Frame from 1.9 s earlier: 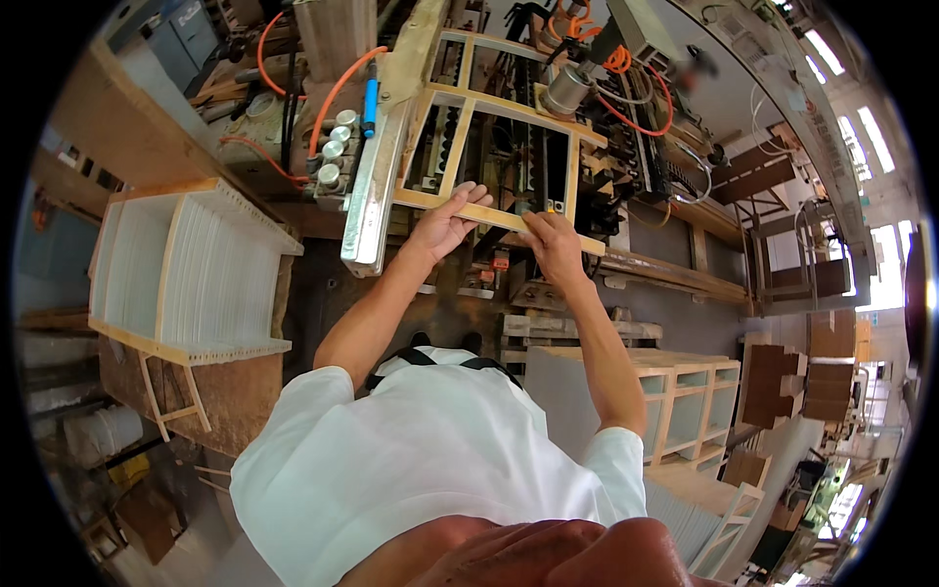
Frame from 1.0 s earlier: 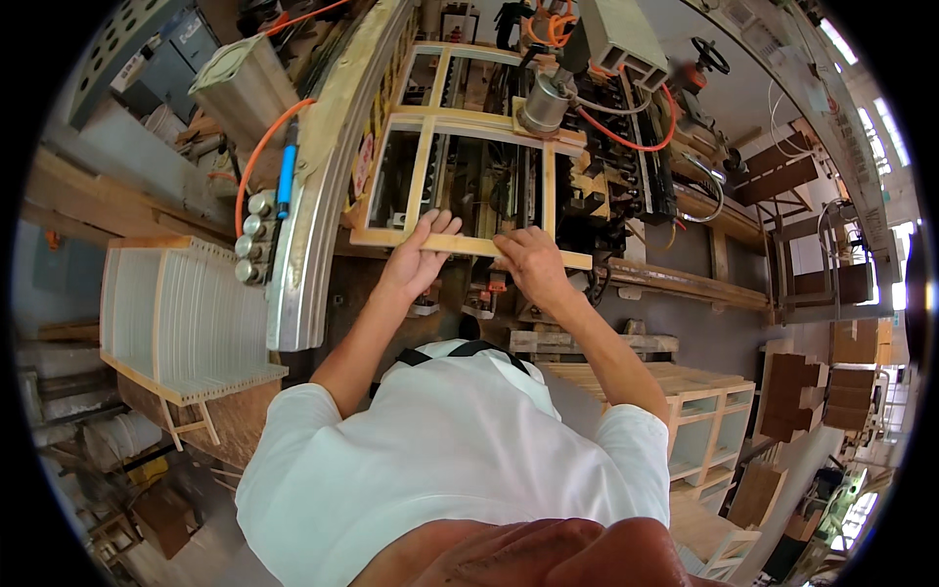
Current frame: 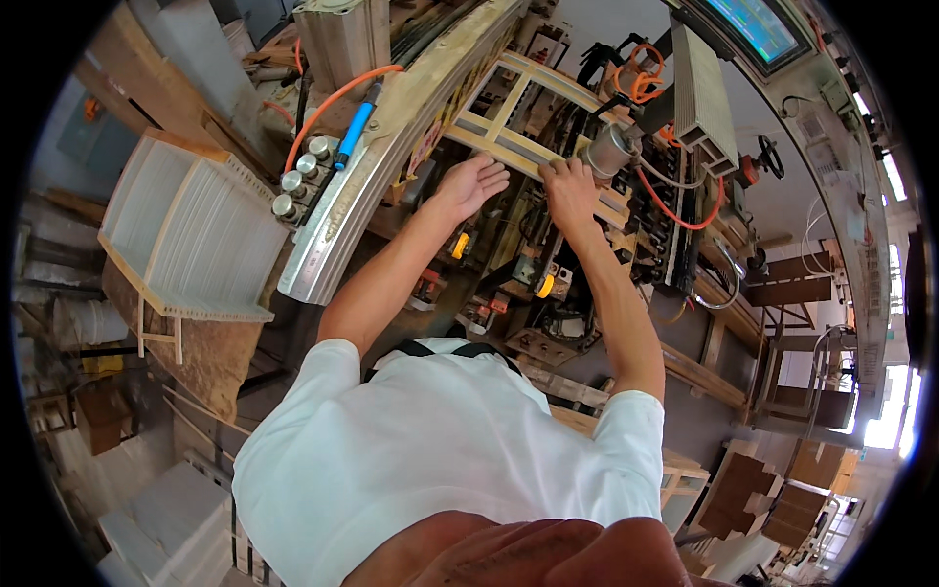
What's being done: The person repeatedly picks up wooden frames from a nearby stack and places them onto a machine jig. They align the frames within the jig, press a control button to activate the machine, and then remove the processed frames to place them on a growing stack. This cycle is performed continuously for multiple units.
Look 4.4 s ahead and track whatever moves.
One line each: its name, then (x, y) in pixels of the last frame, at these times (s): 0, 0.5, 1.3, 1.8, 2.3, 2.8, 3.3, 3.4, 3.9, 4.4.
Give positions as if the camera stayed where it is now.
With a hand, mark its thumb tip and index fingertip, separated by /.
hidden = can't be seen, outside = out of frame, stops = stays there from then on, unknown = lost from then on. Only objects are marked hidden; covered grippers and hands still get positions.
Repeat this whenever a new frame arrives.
light wooden frame with crossbars: (536, 126) (535, 128) (505, 232) (447, 324) (388, 381) (377, 368) (387, 376) (385, 374) (373, 391) (346, 423)
light wooden frame with crossbars: (540, 129) (538, 111) (528, 107) (524, 110) (526, 111) (529, 110) (526, 110) (527, 109) (529, 110) (527, 119)
left hand: (487, 156)/(494, 157) (510, 140)/(528, 158) (482, 268)/(497, 269) (421, 381)/(439, 375) (357, 379)/(361, 377) (362, 371)/(364, 369) (372, 377)/(374, 377) (372, 375)/(375, 375) (368, 388)/(371, 387) (326, 414)/(325, 406)
right hand: (552, 182)/(548, 171) (549, 155)/(540, 141) (547, 155)/(539, 142) (542, 153)/(534, 133) (539, 154)/(527, 132) (537, 152)/(528, 143) (538, 150)/(524, 131) (539, 150)/(524, 128) (542, 157)/(526, 122) (498, 144)/(504, 112)

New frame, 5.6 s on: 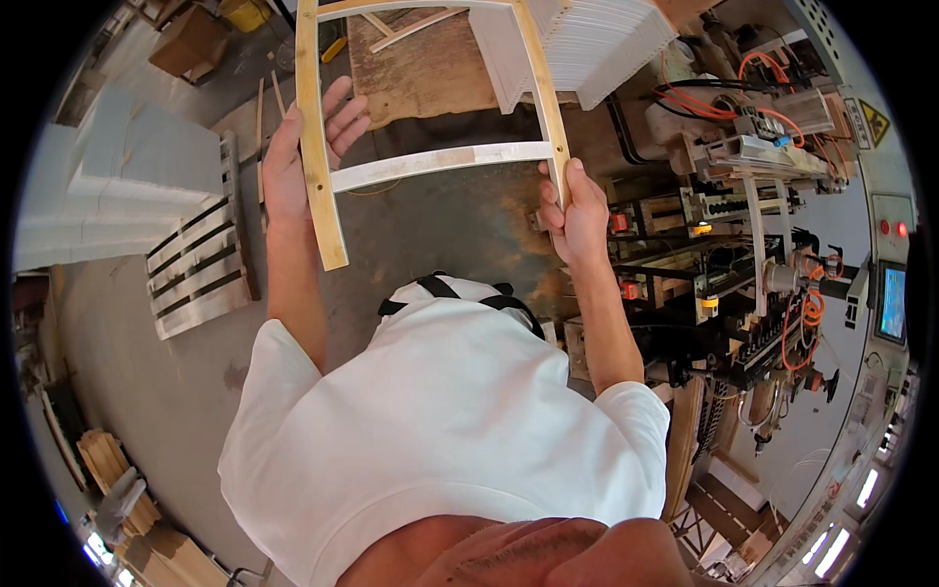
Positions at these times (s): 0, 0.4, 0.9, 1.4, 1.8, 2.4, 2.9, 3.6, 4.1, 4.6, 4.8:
light wooden frame with crossbars: (428, 81) (431, 39) (439, 25) (506, 14) (552, 19) (716, 41) outside outside outside stops
light wooden frame with crossbars: hidden hidden hidden hidden hidden hidden hidden outside outside (611, 560) (685, 440)
left hand: (290, 108)/(324, 82) (313, 41)/(362, 13) (321, 7)/outside (343, 43)/(385, 30) (400, 39)/(434, 21) (560, 4)/outside outside outside (675, 186)/(685, 178) (622, 505)/(608, 503) (677, 388)/(671, 397)
right hand: (579, 159)/(543, 171) (606, 150)/(573, 151) (614, 140)/(582, 135) (636, 158)/(599, 156) (654, 162)/(624, 157) (673, 146)/(686, 121) (597, 94)/(624, 68) (596, 322)/(614, 318) outside (549, 545)/(568, 555) (615, 447)/(635, 450)

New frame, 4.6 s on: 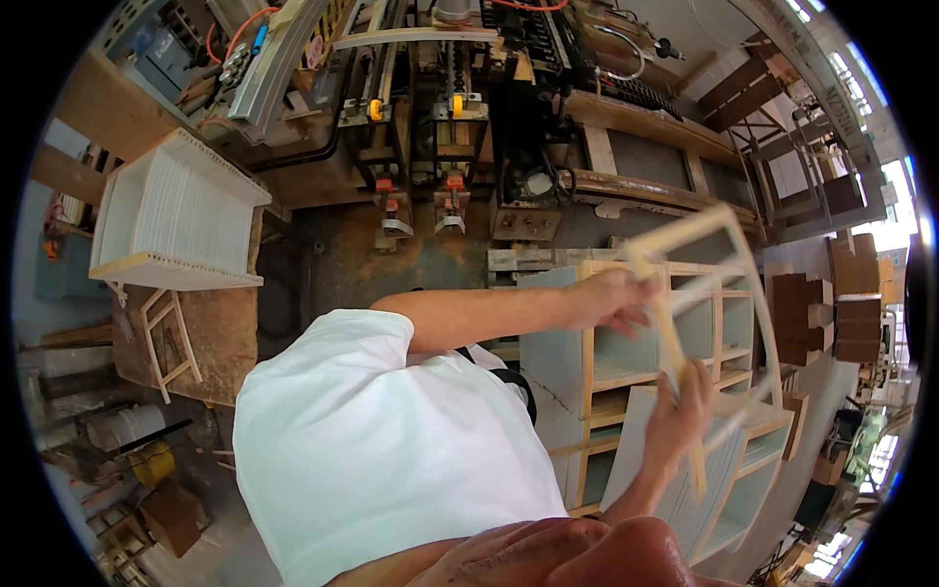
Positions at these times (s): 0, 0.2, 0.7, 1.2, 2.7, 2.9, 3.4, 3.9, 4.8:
light wooden frame with crossbars: (418, 18) (418, 18) (418, 18) (418, 18) (400, 88) (401, 110) (379, 183) (360, 297) (362, 274)
light wooden frame with crossbars: (704, 330) (577, 202) (398, 75) (399, 56) (392, 18) (394, 22) (401, 21) (395, 22) (391, 25)
left hand: (647, 286)/(649, 291) (522, 185)/(540, 187) (344, 113)/(360, 106) (348, 89)/(362, 86) (399, 115)/(412, 112) (400, 146)/(414, 139) (369, 248)/(385, 238) (351, 303)/(352, 305) (367, 275)/(369, 275)
right hand: (667, 379)/(688, 362) (574, 275)/(585, 251) (430, 136)/(430, 118) (434, 100)/(430, 84) (427, 38)/(419, 33) (425, 40)/(418, 36) (422, 40)/(415, 35) (419, 42)/(397, 28) (421, 37)/(395, 24)

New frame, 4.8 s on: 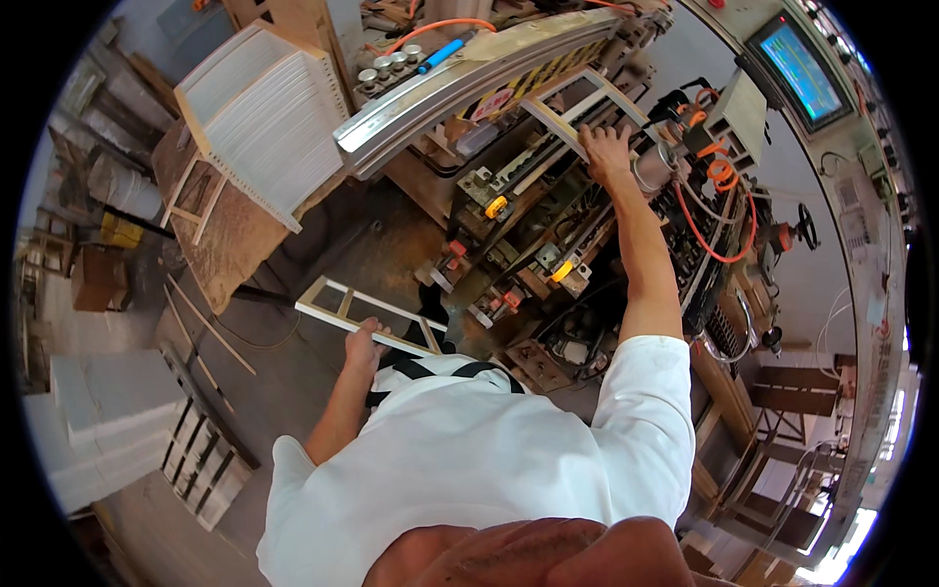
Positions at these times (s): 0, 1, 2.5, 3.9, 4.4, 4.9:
light wooden frame with crossbars: (370, 317) (170, 186) (236, 74) stops
light wooden frame with crossbars: hidden hidden outside (509, 309) (525, 194) (530, 182)
left hand: (373, 319)/(377, 318) (111, 229)/(118, 212) (345, 168)/(348, 143) (490, 288)/(513, 291) (492, 205)/(510, 205) (482, 197)/(500, 195)
right hand: (598, 159)/(588, 127) (566, 140)/(577, 110) (500, 508)/(526, 507) (499, 389)/(522, 376) (523, 286)/(536, 271) (518, 271)/(531, 254)

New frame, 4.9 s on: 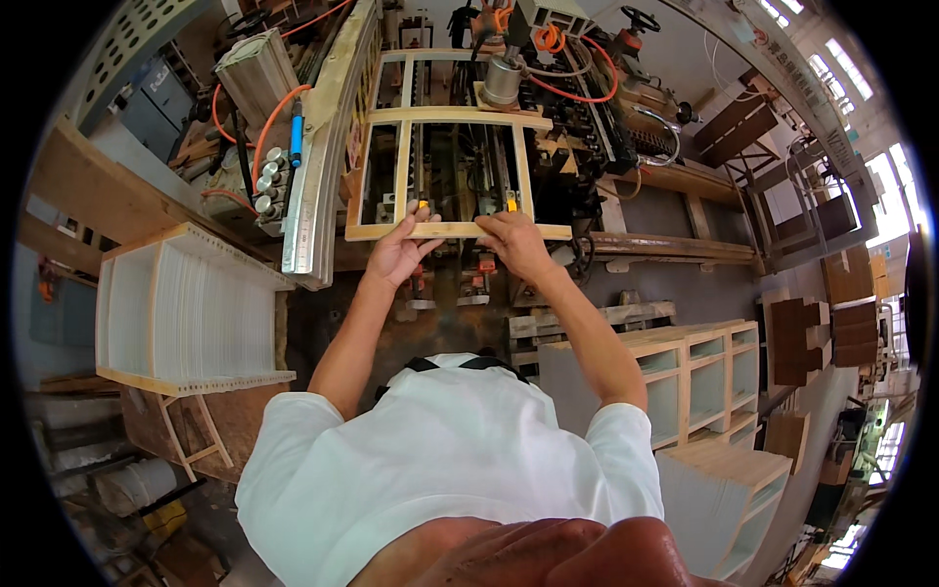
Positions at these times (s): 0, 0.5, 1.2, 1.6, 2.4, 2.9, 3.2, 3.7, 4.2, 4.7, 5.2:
light wooden frame with crossbars: (433, 82) (433, 82) (433, 82) (433, 82) (432, 101) (443, 153) (450, 197) (436, 277) (414, 380) (392, 374) (371, 371)
light wooden frame with crossbars: (452, 172) (446, 146) (463, 133) (450, 95) (427, 79) (430, 76) (424, 79) (418, 82) (425, 84) (416, 86) (426, 85)
left hand: (408, 216)/(418, 203) (411, 177)/(420, 170) (402, 161)/(413, 161) (405, 132)/(412, 137) (412, 117)/(437, 116) (436, 170)/(446, 168) (450, 243)/(463, 236) (440, 348)/(452, 336) (394, 386)/(397, 385) (409, 374)/(406, 371) (414, 368)/(404, 364)
right hand: (485, 241)/(482, 221) (483, 209)/(476, 192) (483, 183)/(474, 169) (468, 134)/(463, 128) (454, 112)/(447, 105) (454, 112)/(449, 105) (455, 115)/(451, 111) (449, 116)/(442, 108) (453, 119)/(429, 102) (443, 118)/(421, 99) (445, 119)/(421, 88)

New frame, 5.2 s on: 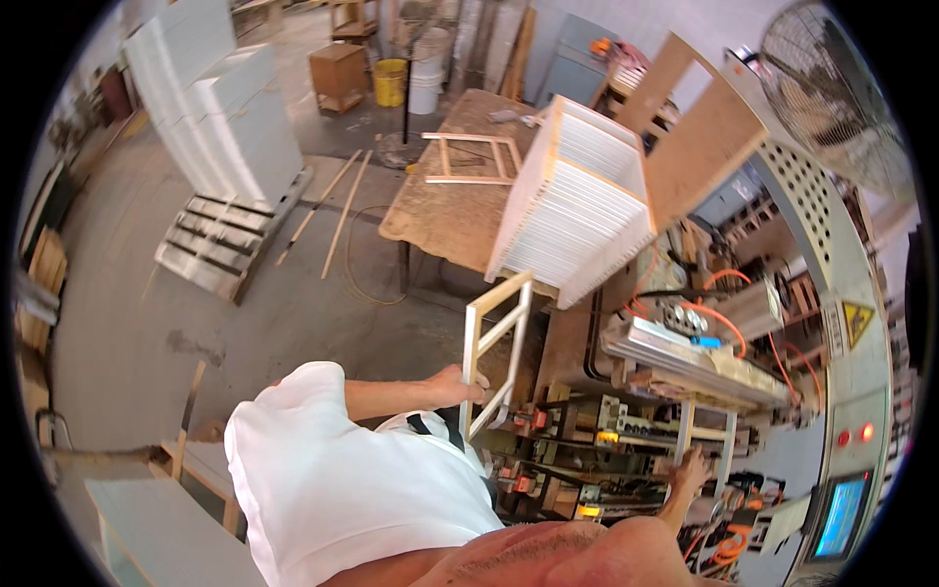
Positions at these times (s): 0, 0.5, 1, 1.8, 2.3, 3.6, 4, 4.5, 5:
light wooden frame with crossbars: (496, 355) (475, 235) (558, 134) (607, 163) stops
light wooden frame with crossbars: hidden hidden hidden hidden outside (554, 561) (654, 468) (670, 444) (671, 456)
left hand: (483, 394)/(485, 385) (439, 251)/(453, 238) (505, 81)/(516, 88) (593, 185)/(610, 173) (615, 280)/(626, 277) (535, 513)/(536, 528) (610, 433)/(610, 447) (616, 414)/(620, 426) (613, 410)/(617, 420)
right hand: (671, 464)/(702, 444) (674, 468)/(704, 449) (683, 460)/(714, 449) (547, 485)/(573, 493) outside (459, 547)/(486, 560) (557, 504)/(578, 507) (573, 483)/(590, 485) (575, 480)/(592, 481)

